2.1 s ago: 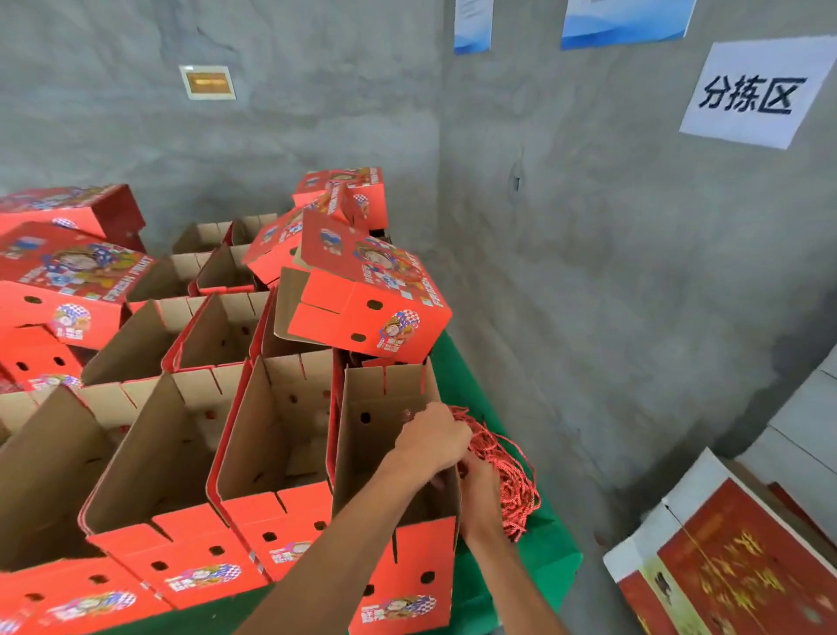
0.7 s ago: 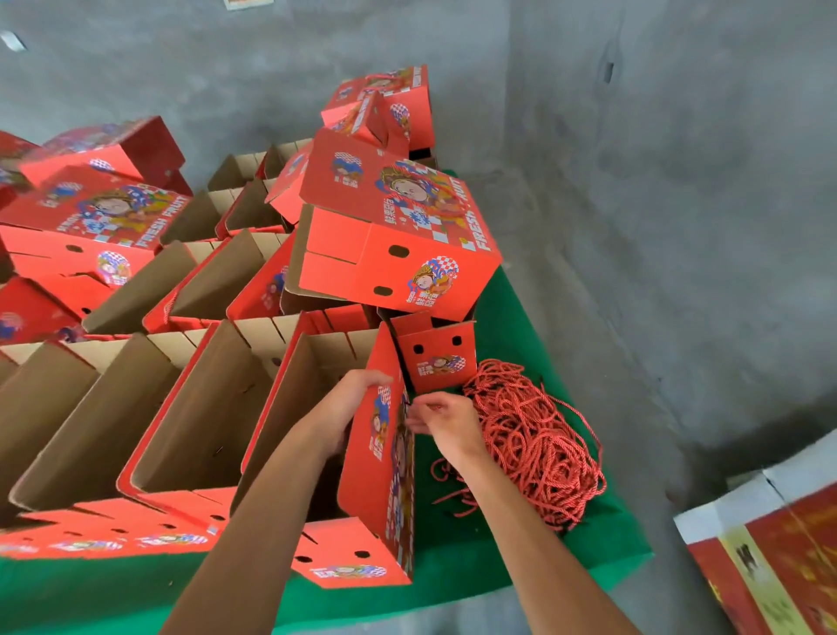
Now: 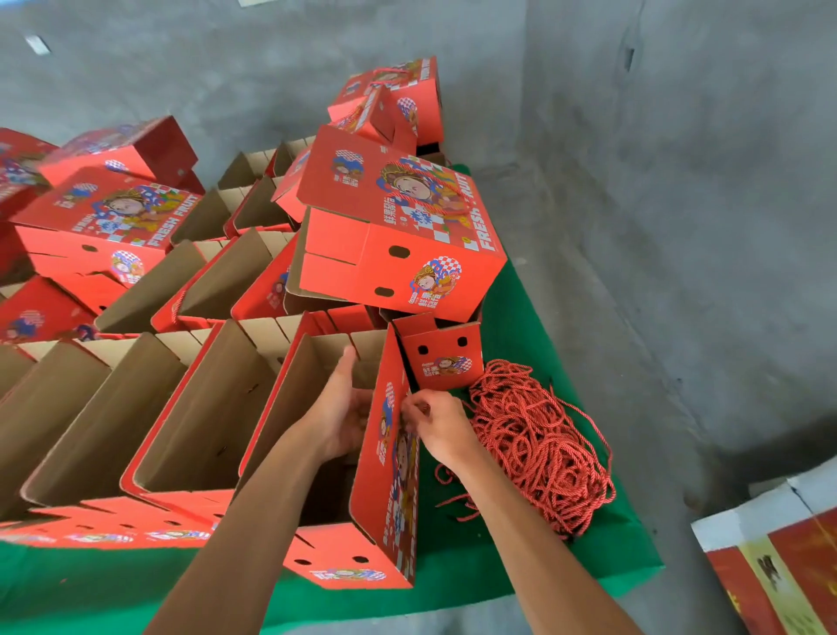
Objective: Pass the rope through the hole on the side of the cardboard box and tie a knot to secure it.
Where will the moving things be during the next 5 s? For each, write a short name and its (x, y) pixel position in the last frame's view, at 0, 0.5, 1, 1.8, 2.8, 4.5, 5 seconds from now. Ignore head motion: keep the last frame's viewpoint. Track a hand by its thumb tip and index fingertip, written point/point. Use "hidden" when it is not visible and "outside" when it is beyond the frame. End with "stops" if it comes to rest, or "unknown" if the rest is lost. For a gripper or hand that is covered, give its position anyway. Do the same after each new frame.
red cardboard fruit box: (343, 461) (345, 465) (326, 482) (326, 482) (338, 470) (347, 471) (348, 462)
short red rope: (413, 411) (438, 417) (468, 335) (425, 430) (428, 457) (447, 456) (451, 453)
left hand: (368, 354)/(400, 402) (375, 396)/(378, 407) (466, 326)/(472, 353) (415, 303)/(419, 391) (383, 423)/(392, 444) (378, 423)/(384, 445) (372, 405)/(397, 458)
right hand: (409, 406)/(403, 415) (453, 425)/(466, 434) (473, 317)/(466, 321) (418, 373)/(401, 360) (411, 489)/(402, 488) (408, 481)/(399, 497) (399, 482)/(400, 484)

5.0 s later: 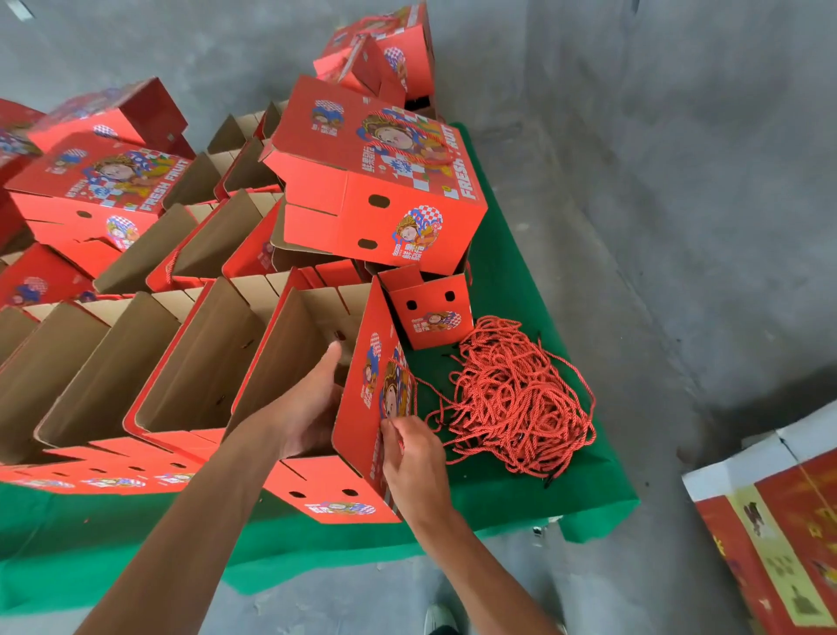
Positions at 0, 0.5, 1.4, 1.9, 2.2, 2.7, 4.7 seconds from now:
red cardboard fruit box: (330, 399) (325, 406) (321, 414) (396, 419) (381, 430) (351, 476) (364, 434)
short red rope: (432, 395) (422, 394) (401, 398) hidden hidden hidden hidden
short red rope: hidden hidden (428, 340) (415, 301) (389, 268) (499, 306) (440, 396)
left hand: (355, 350)/(381, 401) (359, 405)/(357, 419) (255, 383)/(289, 377) (359, 393)/(363, 378) (412, 365)/(401, 351) (408, 342)/(411, 318) (409, 355)/(430, 400)
right hand: (384, 423)/(385, 426) (392, 433)/(390, 420) (412, 339)/(415, 352) (396, 304)/(413, 318) (368, 272)/(398, 289) (454, 202)/(455, 222) (431, 395)/(433, 397)

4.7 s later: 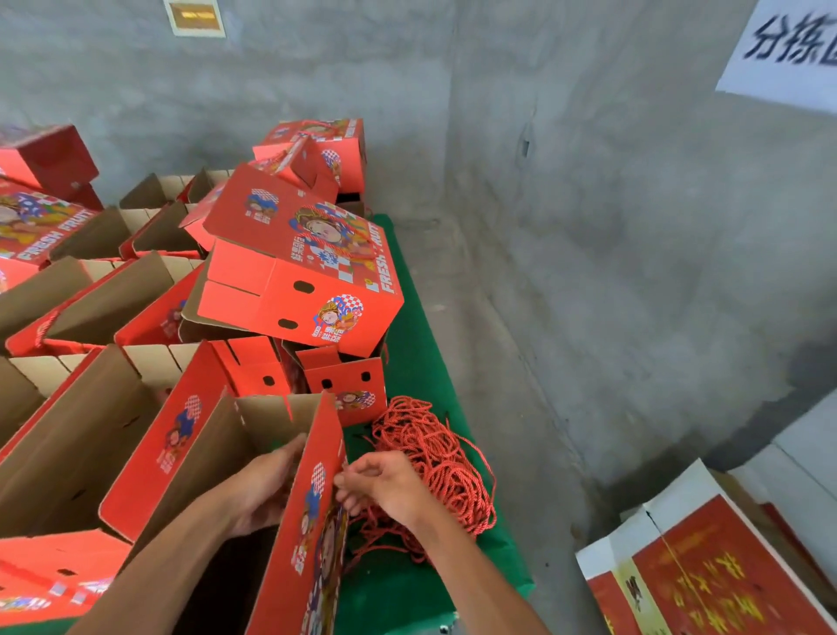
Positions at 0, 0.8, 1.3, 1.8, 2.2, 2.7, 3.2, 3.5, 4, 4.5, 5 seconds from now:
red cardboard fruit box: (262, 530) (242, 552) (225, 552) (225, 552) (225, 552) (232, 539) (238, 528) (243, 523) (237, 533) (247, 526) (255, 439)
short red rope: (348, 482) (339, 491) (360, 453) (349, 418) (338, 456) (340, 539) (339, 522) (335, 504) (316, 483) (315, 484) (333, 346)
left hand: (319, 439)/(337, 487) (341, 498)/(339, 511) (347, 378)/(355, 409) (337, 423)/(343, 455) (335, 471)/(335, 453) unknown
right hand: (338, 482)/(341, 483) (334, 485)/(342, 496) (376, 360)/(359, 367) (386, 369)/(368, 396) (352, 459)/(342, 461) (329, 542)/(323, 566) (318, 541)/(322, 573) (319, 529)/(321, 565) (322, 510)/(306, 558) (339, 498)/(318, 528) (390, 366)/(376, 418)

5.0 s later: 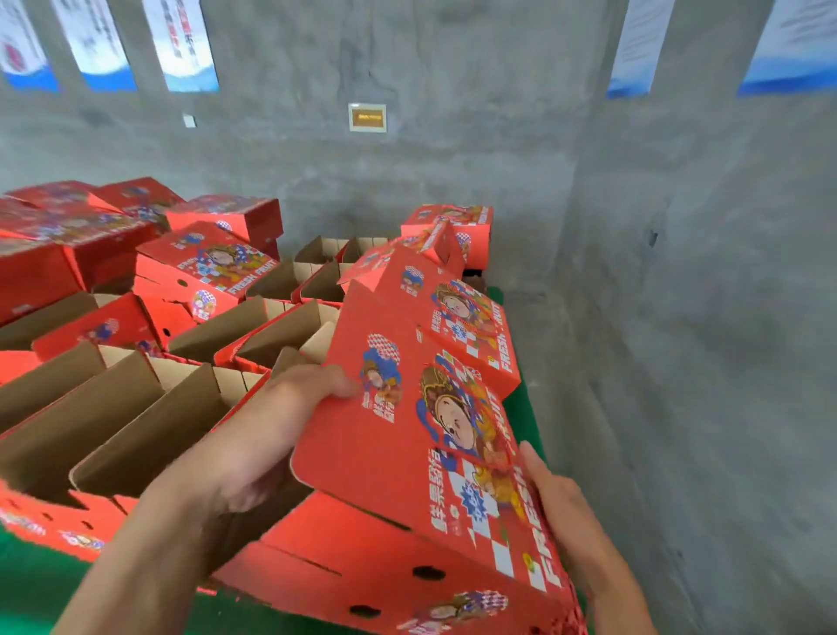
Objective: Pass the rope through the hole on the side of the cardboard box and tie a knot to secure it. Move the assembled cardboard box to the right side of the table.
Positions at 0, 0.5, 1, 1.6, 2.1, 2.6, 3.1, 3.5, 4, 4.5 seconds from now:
red cardboard fruit box: (405, 484) (180, 324) (203, 256) (291, 192) (335, 205) (362, 221) (368, 224) stops
red cardboard fruit box: (203, 272) (203, 272) (203, 272) (203, 272) (203, 272) (203, 272) (203, 272) (203, 272) (195, 260) (201, 176)
short red rope: (473, 419) (214, 285) (218, 234) (295, 179) hidden hidden hidden hidden hidden hidden
left hand: (359, 380)/(343, 406) (74, 283)/(112, 281) (161, 236)/(156, 236) (269, 195)/(263, 190) (310, 203)/(311, 196) (337, 211)/(336, 210) (293, 229)/(291, 226) (179, 256)/(146, 244) (159, 226)/(159, 221) (182, 147)/(175, 146)
right hand: (515, 446)/(487, 491) (299, 318)/(307, 307) (225, 269)/(281, 247) (315, 208)/(338, 187) (364, 209)/(371, 195) (390, 222)/(398, 212) (326, 224)/(331, 217) (202, 270)/(229, 263) (194, 279)/(220, 262) (205, 208)/(242, 197)

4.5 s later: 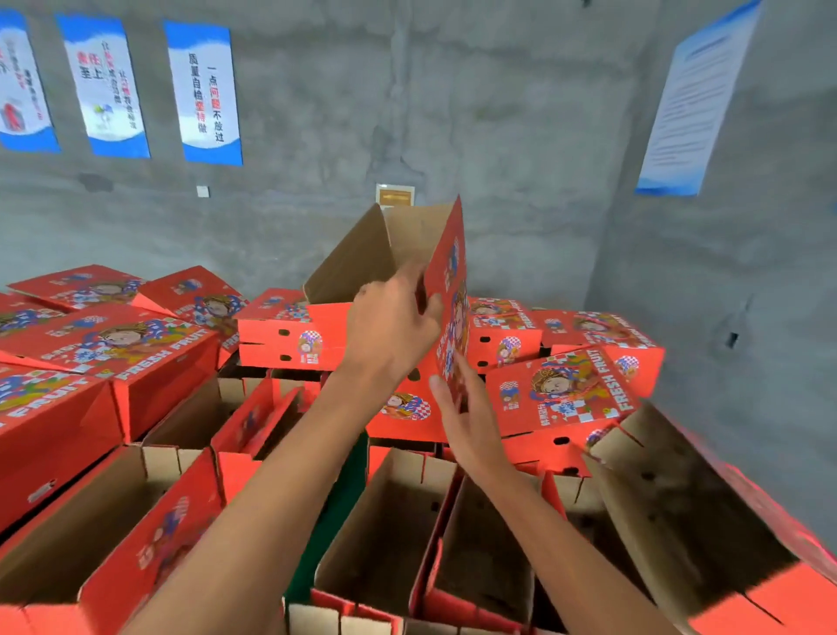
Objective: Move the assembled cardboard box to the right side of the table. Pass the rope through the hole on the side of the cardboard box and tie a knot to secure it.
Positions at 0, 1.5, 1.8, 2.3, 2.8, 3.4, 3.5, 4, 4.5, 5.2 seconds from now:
red cardboard fruit box: (399, 314) outside outside outside outside outside outside outside outside outside
right hand: (433, 373)/(454, 345) outside outside outside outside outside outside outside outside outside

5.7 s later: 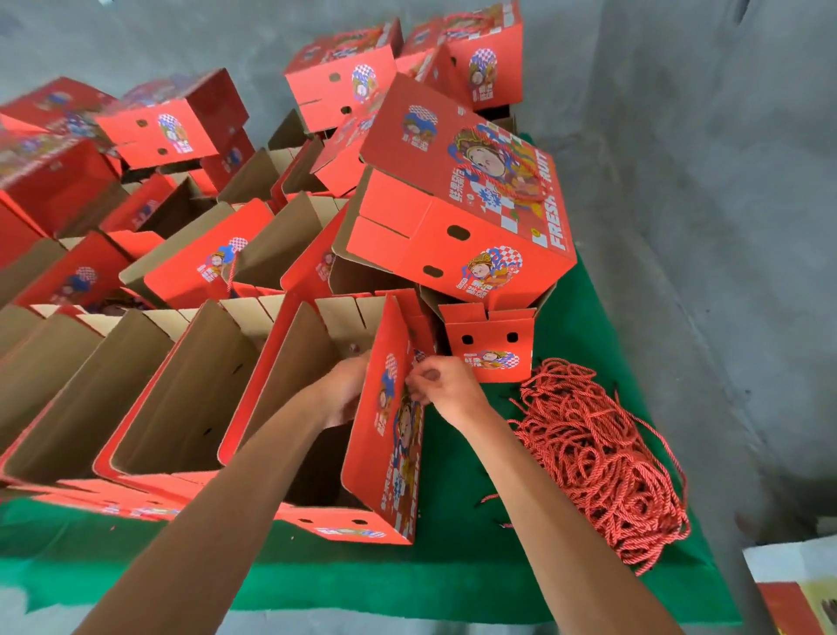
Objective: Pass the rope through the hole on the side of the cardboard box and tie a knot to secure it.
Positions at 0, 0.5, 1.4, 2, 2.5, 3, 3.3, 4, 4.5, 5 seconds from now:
red cardboard fruit box: (340, 419) (338, 421) (306, 444) (328, 434) (335, 437) (327, 432) (327, 426) (324, 440) (301, 451) (367, 507)
short red rope: (421, 367) (418, 373) (415, 311) (432, 412) (432, 415) (422, 411) (420, 410) (409, 421) (389, 456) hidden
left hand: (384, 347)/(402, 376) (373, 358)/(375, 376) (412, 319)/(421, 275) (396, 405)/(402, 416) (377, 401)/(385, 415) (360, 378)/(392, 422) (388, 438)/(389, 436) (297, 398)/(328, 373) (270, 400)/(295, 392) (388, 443)/(384, 427)
right hand: (411, 378)/(411, 382) (416, 364)/(436, 381) (424, 276)/(413, 289) (421, 449)/(412, 448) (414, 446)/(406, 446) (403, 437)/(392, 447) (398, 441)/(393, 447) (501, 467)/(500, 474) (355, 374)/(379, 377) (424, 298)/(443, 341)

